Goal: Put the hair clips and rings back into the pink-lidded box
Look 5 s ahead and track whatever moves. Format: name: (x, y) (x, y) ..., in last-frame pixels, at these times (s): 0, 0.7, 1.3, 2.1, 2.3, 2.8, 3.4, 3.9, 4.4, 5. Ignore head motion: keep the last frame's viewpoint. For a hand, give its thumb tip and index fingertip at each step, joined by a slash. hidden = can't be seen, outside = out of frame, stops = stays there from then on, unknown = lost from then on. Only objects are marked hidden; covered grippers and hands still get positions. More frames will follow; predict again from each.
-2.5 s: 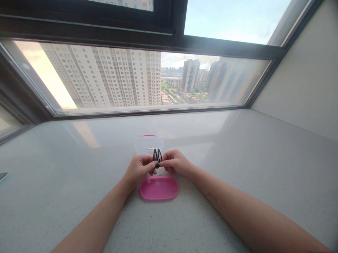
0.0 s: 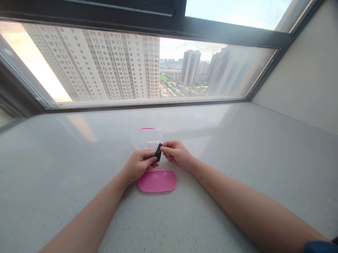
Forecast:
left hand: (158, 159)/(163, 156) (158, 158)/(163, 159) (158, 158)/(161, 162) (159, 159)/(162, 153) (159, 159)/(162, 153) (158, 157)/(161, 152) (158, 157)/(160, 150) stops

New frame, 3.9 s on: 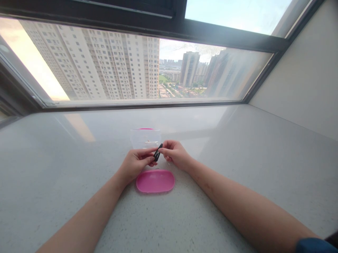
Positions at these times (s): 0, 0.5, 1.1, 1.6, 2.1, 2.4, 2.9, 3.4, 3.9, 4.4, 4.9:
left hand: (156, 158)/(158, 148) (155, 158)/(159, 149) (156, 159)/(158, 148) (156, 158)/(158, 150) (155, 155)/(154, 153) (157, 156)/(156, 154) (158, 156)/(162, 157) (158, 156)/(160, 156) (157, 156)/(158, 156) (154, 155)/(155, 154) (154, 155)/(152, 156)
right hand: (160, 150)/(164, 151) (160, 150)/(165, 151) (159, 150)/(165, 151) (160, 149)/(164, 151) (160, 147)/(163, 150) (159, 150)/(158, 151) (157, 152)/(159, 153) (157, 152)/(157, 151) (157, 153)/(156, 153) (157, 153)/(155, 153) (160, 152)/(159, 152)

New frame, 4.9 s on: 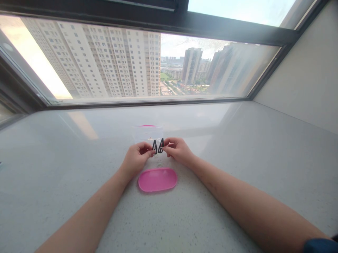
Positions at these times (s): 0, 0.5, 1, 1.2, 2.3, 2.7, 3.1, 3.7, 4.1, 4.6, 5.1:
black snap hair clip: (155, 147) (154, 151) (155, 151) (155, 152) (157, 153) (156, 152) (157, 153) (158, 153) (158, 153) (157, 151) (157, 149)
black snap hair clip: (161, 145) (159, 151) (159, 151) (160, 152) (158, 153) (158, 152) (158, 152) (159, 152) (159, 153) (158, 150) (158, 148)
left hand: (157, 152)/(154, 152) (156, 156)/(156, 157) (156, 157)/(157, 156) (156, 157)/(157, 156) (157, 158)/(156, 159) (157, 158)/(156, 160) (157, 158)/(158, 160) (158, 159)/(161, 161) (158, 159)/(161, 161) (158, 157)/(158, 158) (156, 152)/(155, 152)
right hand: (162, 149)/(162, 149) (162, 155)/(160, 155) (163, 154)/(158, 153) (163, 154)/(157, 153) (160, 155)/(155, 153) (161, 154)/(155, 153) (161, 155)/(156, 154) (161, 155)/(156, 155) (161, 155)/(156, 155) (160, 154)/(157, 153) (160, 151)/(157, 150)

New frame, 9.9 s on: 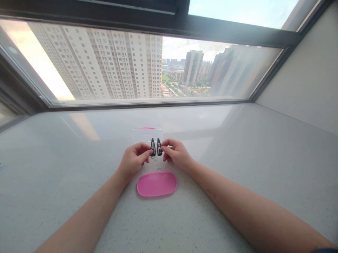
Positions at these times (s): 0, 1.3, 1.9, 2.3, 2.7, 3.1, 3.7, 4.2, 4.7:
black snap hair clip: (153, 148) (148, 144) (150, 148) (150, 147) (147, 145) (142, 140) (144, 141) hidden hidden
black snap hair clip: (159, 147) (152, 148) (149, 167) (148, 168) (155, 147) (156, 142) (156, 141) hidden hidden
left hand: (153, 151)/(151, 151) (148, 147)/(147, 147) (151, 150)/(148, 151) (150, 148)/(148, 151) (147, 145)/(146, 148) (144, 143)/(142, 143) (140, 142)/(139, 140) (145, 149)/(142, 137) (147, 146)/(142, 140)
right hand: (161, 148)/(162, 149) (158, 154)/(157, 155) (156, 166)/(149, 165) (155, 166)/(152, 168) (160, 148)/(160, 151) (163, 143)/(160, 141) (163, 147)/(159, 140) (158, 157)/(155, 139) (158, 156)/(156, 140)

